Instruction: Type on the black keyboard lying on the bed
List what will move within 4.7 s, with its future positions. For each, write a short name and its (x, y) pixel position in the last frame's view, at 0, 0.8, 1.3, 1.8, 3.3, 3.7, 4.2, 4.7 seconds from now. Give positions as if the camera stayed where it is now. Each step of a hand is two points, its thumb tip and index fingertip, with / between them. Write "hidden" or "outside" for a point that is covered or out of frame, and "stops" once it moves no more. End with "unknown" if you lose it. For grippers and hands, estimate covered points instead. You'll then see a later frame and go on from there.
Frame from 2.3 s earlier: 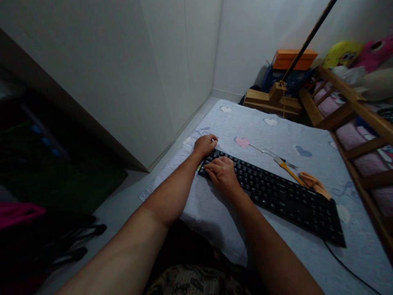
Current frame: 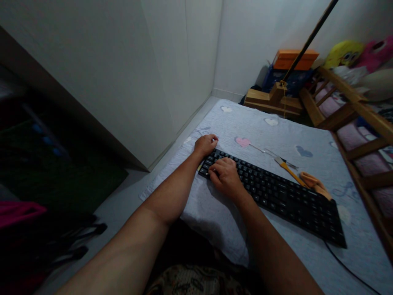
small white cotton swab: (211, 169) (211, 167) (206, 169) (211, 168) hidden (202, 170) stops

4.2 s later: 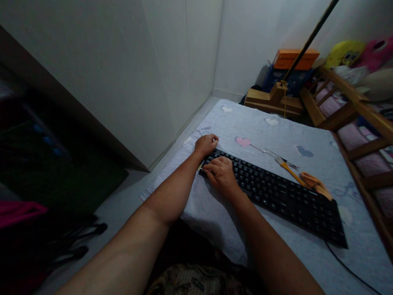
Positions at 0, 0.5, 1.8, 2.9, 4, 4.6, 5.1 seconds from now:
small white cotton swab: (203, 169) (202, 170) (211, 170) (212, 168) (218, 170) stops
right hand: (204, 169)/(201, 171) (204, 170)/(201, 172) (212, 171)/(210, 176) (213, 169)/(211, 173) (219, 171)/(217, 175) stops

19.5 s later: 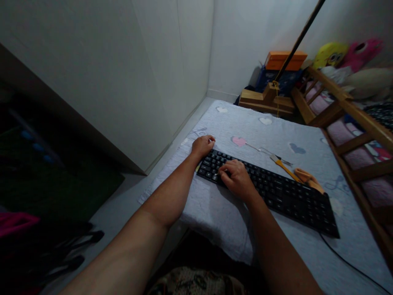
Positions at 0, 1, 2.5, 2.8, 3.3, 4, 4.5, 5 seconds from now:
small white cotton swab: (219, 171) (219, 172) (224, 176) (221, 180) (223, 176) (220, 181) (224, 176) (222, 178)

